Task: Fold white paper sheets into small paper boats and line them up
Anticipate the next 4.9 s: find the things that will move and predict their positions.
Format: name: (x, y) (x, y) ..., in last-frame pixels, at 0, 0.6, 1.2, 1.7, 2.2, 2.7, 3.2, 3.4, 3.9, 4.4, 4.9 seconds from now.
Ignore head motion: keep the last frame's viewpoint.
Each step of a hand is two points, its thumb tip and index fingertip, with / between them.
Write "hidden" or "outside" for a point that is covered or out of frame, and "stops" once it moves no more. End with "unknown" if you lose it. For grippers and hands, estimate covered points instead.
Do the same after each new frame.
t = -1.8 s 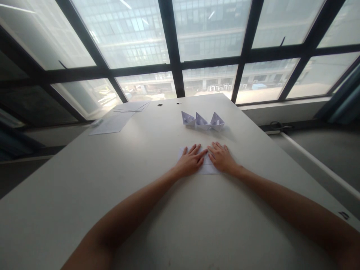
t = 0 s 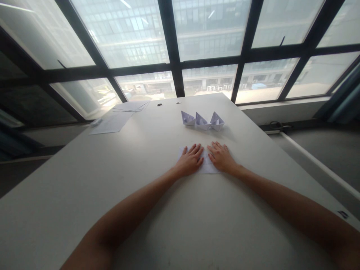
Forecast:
right hand: (210, 154)/(208, 147) (210, 154)/(208, 147) (208, 156)/(203, 149) (206, 159)/(199, 153) (206, 159)/(199, 153) (205, 159)/(199, 154) (205, 160)/(198, 152) (206, 158)/(200, 150) (210, 154)/(206, 147) (206, 158)/(203, 148) (206, 159)/(199, 154)

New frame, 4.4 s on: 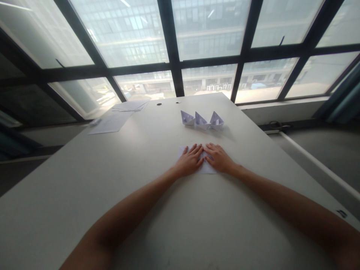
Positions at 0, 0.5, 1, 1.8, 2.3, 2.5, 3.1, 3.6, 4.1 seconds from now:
right hand: (206, 157)/(203, 148) (206, 158)/(199, 154) (208, 153)/(206, 154) (211, 154)/(205, 152) (210, 154)/(205, 152) (211, 154)/(205, 152) (207, 155)/(204, 147) (209, 154)/(207, 146) (210, 153)/(206, 149)

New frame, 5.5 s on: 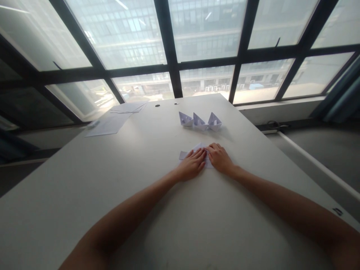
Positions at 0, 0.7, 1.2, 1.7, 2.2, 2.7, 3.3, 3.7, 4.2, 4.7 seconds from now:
folded white paper sheet: (205, 156) (204, 156) (204, 154) (202, 153) (201, 150) (200, 147) stops
left hand: (206, 163)/(208, 152) (200, 159)/(197, 146) (202, 160)/(205, 150) (202, 163)/(203, 148) (198, 155)/(199, 155) (186, 154)/(195, 149) (203, 161)/(203, 149) (203, 160)/(202, 149) (204, 162)/(207, 152) (198, 154)/(195, 142)
right hand: (209, 152)/(205, 149) (213, 151)/(211, 143) (209, 153)/(201, 149) (203, 163)/(200, 148) (209, 154)/(204, 152) (219, 150)/(210, 145) (208, 155)/(203, 145) (206, 155)/(206, 146) (209, 152)/(207, 144) (209, 153)/(205, 142)

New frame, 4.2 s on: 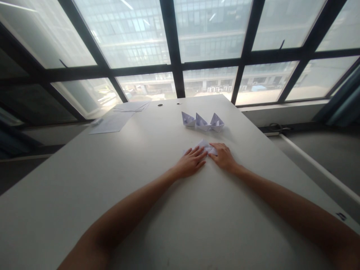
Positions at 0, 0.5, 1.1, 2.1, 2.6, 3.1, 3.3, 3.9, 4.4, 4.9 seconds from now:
folded white paper sheet: (205, 148) (203, 147) (202, 142) (214, 138) (215, 137) (216, 137) (216, 136) (216, 137) (216, 138) (213, 139)
left hand: (205, 162)/(209, 152) (200, 154)/(196, 142) (198, 148)/(195, 145) (192, 141)/(196, 141) (198, 146)/(195, 144) (203, 150)/(203, 147) (203, 150)/(204, 148) (198, 145)/(196, 141) (200, 147)/(201, 146) (202, 147)/(202, 150)
right hand: (210, 152)/(209, 144) (211, 154)/(207, 142) (212, 148)/(215, 135) (211, 145)/(213, 144) (212, 144)/(214, 144) (213, 143)/(216, 143) (213, 143)/(215, 143) (212, 144)/(215, 143) (212, 144)/(215, 143) (209, 148)/(210, 144)

